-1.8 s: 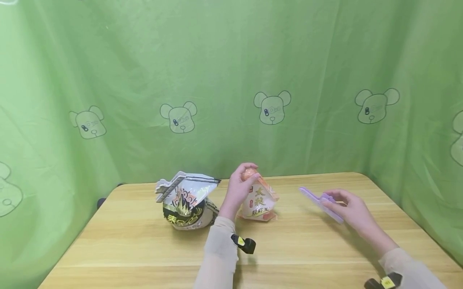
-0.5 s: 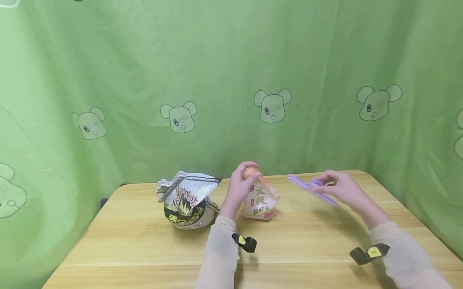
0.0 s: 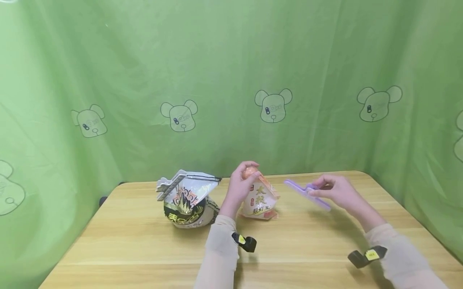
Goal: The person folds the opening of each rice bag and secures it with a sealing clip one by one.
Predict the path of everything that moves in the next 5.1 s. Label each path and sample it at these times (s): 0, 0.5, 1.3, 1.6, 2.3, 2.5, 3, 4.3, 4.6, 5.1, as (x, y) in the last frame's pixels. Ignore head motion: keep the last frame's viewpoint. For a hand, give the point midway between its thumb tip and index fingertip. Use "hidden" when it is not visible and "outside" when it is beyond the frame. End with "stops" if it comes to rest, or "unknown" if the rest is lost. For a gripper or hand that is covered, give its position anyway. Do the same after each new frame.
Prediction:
purple sealing clip: (307, 194) (306, 200) (302, 203) (302, 203) (297, 202) (295, 202) (292, 202) (286, 199) (285, 198) (282, 197)
right hand: (321, 189) (320, 194) (316, 197) (315, 197) (311, 198) (308, 197) (306, 196) (301, 194) (300, 194) (298, 192)

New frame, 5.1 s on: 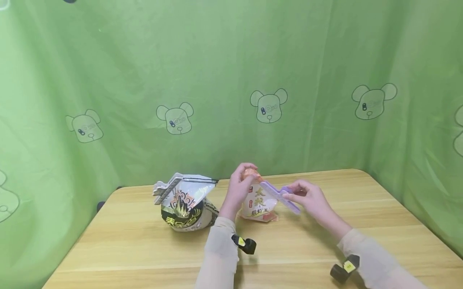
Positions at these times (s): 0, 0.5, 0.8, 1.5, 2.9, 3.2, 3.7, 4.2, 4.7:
left hand: (267, 171) (268, 171) (268, 172) (270, 173) (270, 171) (270, 165) (263, 158) stops

